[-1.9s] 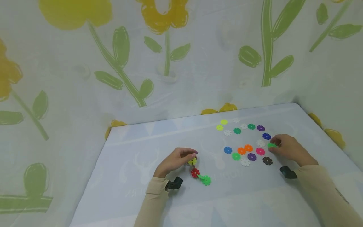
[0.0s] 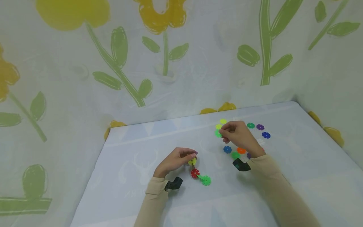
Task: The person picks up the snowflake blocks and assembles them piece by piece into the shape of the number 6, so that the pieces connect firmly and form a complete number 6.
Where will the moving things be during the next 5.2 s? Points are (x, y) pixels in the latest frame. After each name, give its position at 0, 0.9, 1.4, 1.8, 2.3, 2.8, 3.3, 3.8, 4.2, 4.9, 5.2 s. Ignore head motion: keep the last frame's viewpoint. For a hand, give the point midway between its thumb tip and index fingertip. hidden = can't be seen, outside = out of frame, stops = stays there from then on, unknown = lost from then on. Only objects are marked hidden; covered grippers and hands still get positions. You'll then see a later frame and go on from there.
multicolored snowflake block chain: (195, 173) (196, 174) (196, 174) (195, 174) (197, 175) (201, 177) (200, 177) (201, 174) (203, 171) stops
light green snowflake block: (219, 133) (203, 147) (200, 150) (200, 151) (201, 153) (200, 153) (198, 154) (194, 152) stops
orange snowflake block: (248, 147) (248, 147) (248, 147) (248, 147) (248, 147) (248, 147) (248, 147) (248, 147) (248, 147) (247, 146) (240, 142)
left hand: (195, 155) (197, 156) (196, 156) (196, 156) (197, 158) (198, 155) (196, 154) (192, 153) stops
right hand: (220, 133) (202, 146) (200, 150) (199, 151) (200, 152) (198, 153) (207, 143) (234, 135) (242, 140) (247, 147) (239, 142)

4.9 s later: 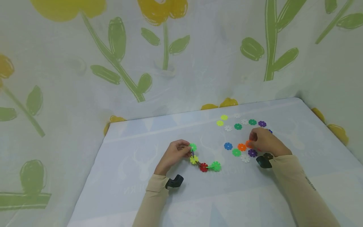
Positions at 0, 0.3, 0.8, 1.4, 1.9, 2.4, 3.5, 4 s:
multicolored snowflake block chain: (204, 167) (204, 168) (204, 168) (204, 168) (205, 168) (205, 168) (205, 174) (205, 174)
orange snowflake block: (248, 144) (242, 139) (230, 136) (212, 135) (204, 140) (201, 143) (198, 149) (199, 147)
right hand: (248, 145) (241, 139) (231, 137) (213, 136) (204, 141) (200, 145) (199, 149) (198, 149)

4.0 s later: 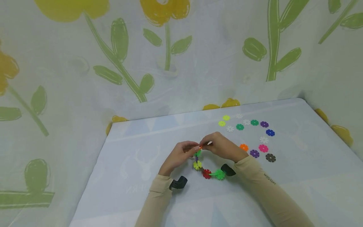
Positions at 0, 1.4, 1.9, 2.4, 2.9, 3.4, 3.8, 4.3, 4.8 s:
dark blue snowflake block: (271, 132) (271, 132) (270, 133) (271, 133) (264, 131) (240, 127) (226, 130) (214, 136) (207, 143)
right hand: (199, 150) (273, 125) (273, 134) (273, 135) (266, 129) (240, 125) (227, 129) (214, 134) (207, 141)

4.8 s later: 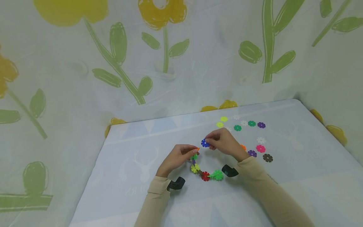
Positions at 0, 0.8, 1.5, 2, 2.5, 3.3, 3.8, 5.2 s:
light green snowflake block: (195, 157) (195, 158) (193, 161) (191, 163) (190, 164) stops
orange snowflake block: (198, 149) (198, 152) (195, 155) (193, 156) (192, 158) stops
dark blue snowflake block: (205, 143) (201, 147) (199, 151) (197, 151) (194, 152) stops
light blue snowflake block: (228, 148) (228, 148) (228, 148) (228, 148) (228, 148) (225, 148) (210, 140) (198, 150)
right hand: (204, 142) (200, 146) (198, 148) (211, 135) (226, 142) (225, 147) (211, 140) (198, 152)

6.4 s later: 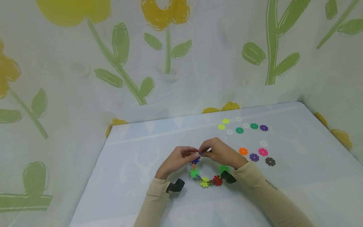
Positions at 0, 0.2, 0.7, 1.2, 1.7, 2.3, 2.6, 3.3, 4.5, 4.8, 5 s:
white snowflake block: (263, 144) (263, 144) (263, 144) (263, 144) (264, 144) (254, 139) (242, 137) (214, 138) (201, 151) stops
right hand: (198, 157) (200, 152) (238, 134) (262, 139) (265, 146) (254, 138) (243, 136) (213, 136) (201, 150) stops

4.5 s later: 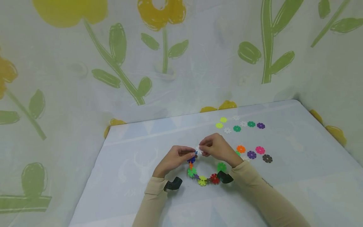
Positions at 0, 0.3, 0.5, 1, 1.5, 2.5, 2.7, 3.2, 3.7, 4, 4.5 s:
light green snowflake block: (192, 172) (192, 172) (193, 172) (194, 174) (196, 180) (196, 182) stops
orange snowflake block: (191, 166) (191, 166) (192, 166) (193, 168) (193, 173) (193, 176) stops
dark blue snowflake block: (191, 160) (192, 160) (192, 160) (193, 162) (190, 166) (189, 169) stops
white snowflake block: (199, 149) (199, 149) (200, 150) (200, 152) (196, 154) (194, 157) stops
orange snowflake block: (241, 149) (241, 149) (241, 149) (241, 149) (241, 149) (240, 149) (240, 148) (233, 146) (213, 141) (204, 147) (198, 152)
right hand: (198, 148) (199, 148) (199, 149) (198, 150) (198, 148) (240, 148) (239, 151) (231, 144) (214, 142) (206, 147) (199, 155)

